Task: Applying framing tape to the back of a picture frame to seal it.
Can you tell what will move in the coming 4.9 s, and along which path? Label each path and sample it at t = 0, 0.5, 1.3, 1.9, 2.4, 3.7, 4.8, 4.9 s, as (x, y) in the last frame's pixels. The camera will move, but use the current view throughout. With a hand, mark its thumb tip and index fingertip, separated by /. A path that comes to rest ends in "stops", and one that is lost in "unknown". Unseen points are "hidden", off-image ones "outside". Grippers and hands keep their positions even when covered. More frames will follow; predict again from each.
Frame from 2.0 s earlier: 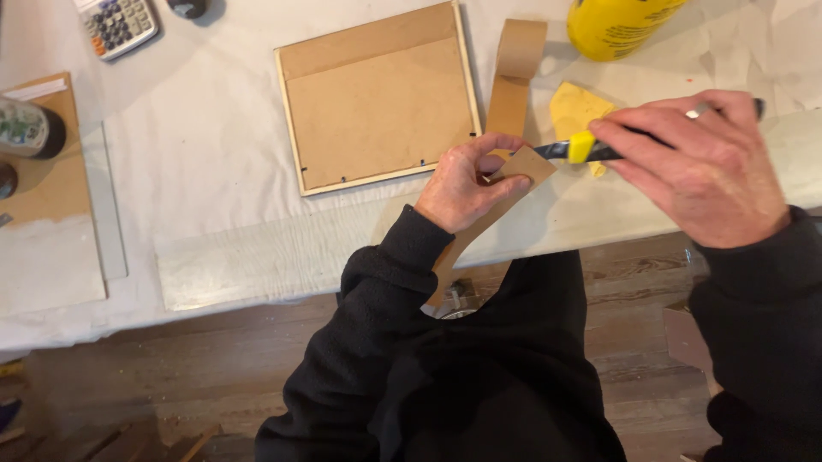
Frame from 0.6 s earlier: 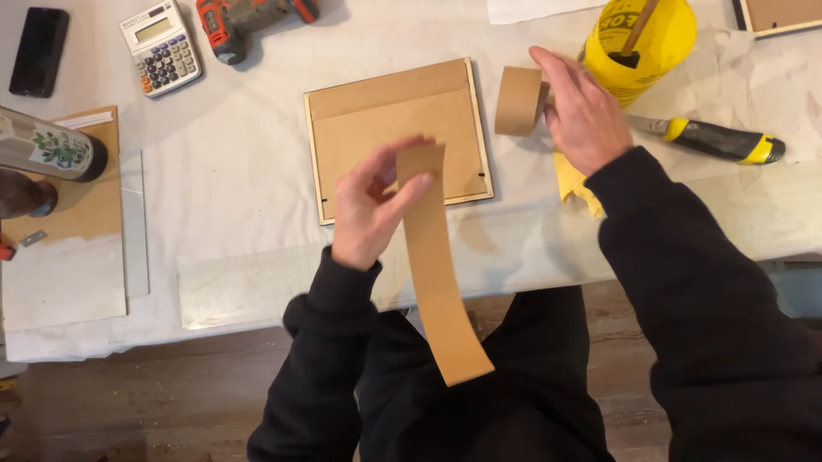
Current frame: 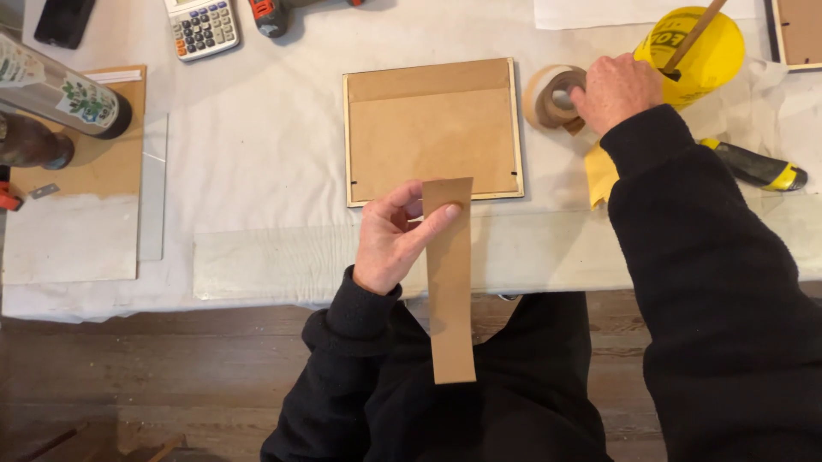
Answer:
strip of brown paper tape: (450, 282) (447, 287) (441, 286) (452, 284) (448, 287) (482, 267) (469, 252) (453, 257)
roll of brown paper tape: (556, 98) (573, 103) (578, 99) (564, 100) stops
left hand: (448, 212)/(449, 185) (446, 216)/(448, 191) (440, 218)/(442, 192) (465, 219)/(469, 199) (459, 220)/(464, 199) (472, 212)/(465, 184) (389, 232)/(389, 221) (368, 239)/(365, 231)
right hand: (572, 90)/(603, 92) (598, 121)/(619, 99) (621, 105)/(619, 97) (599, 118)/(602, 94) (580, 141)/(584, 132) (484, 242)/(495, 226) (547, 273)/(544, 249) (543, 275)/(536, 252)

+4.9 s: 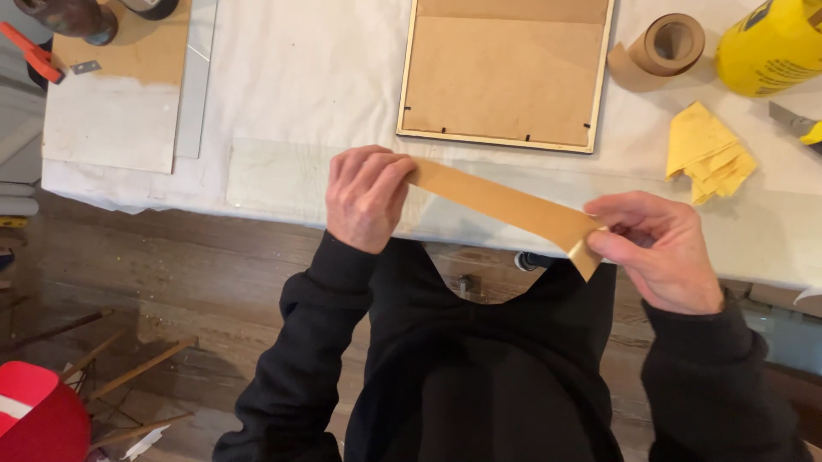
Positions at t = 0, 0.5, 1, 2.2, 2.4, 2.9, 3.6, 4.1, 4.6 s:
strip of brown paper tape: (507, 205) (465, 173) (465, 173) (465, 173) (465, 173) (465, 173) (467, 186) (447, 183) (454, 186)
foam brush with wooden handle: outside outside outside outside outside outside (609, 175) (511, 178) (437, 174)
yellow plastic container: (771, 49) (771, 49) outside outside outside outside hidden hidden hidden
left hand: (416, 173)/(415, 163) (358, 192)/(374, 173) (821, 83)/outside (813, 84)/outside (815, 84)/outside outside (391, 188)/(383, 165) (387, 187)/(377, 166) (381, 185)/(377, 165)
right hand: (603, 241)/(601, 214) (599, 186)/(607, 156) outside outside outside outside (653, 179)/(640, 181) (519, 176)/(529, 171) (436, 177)/(448, 163)

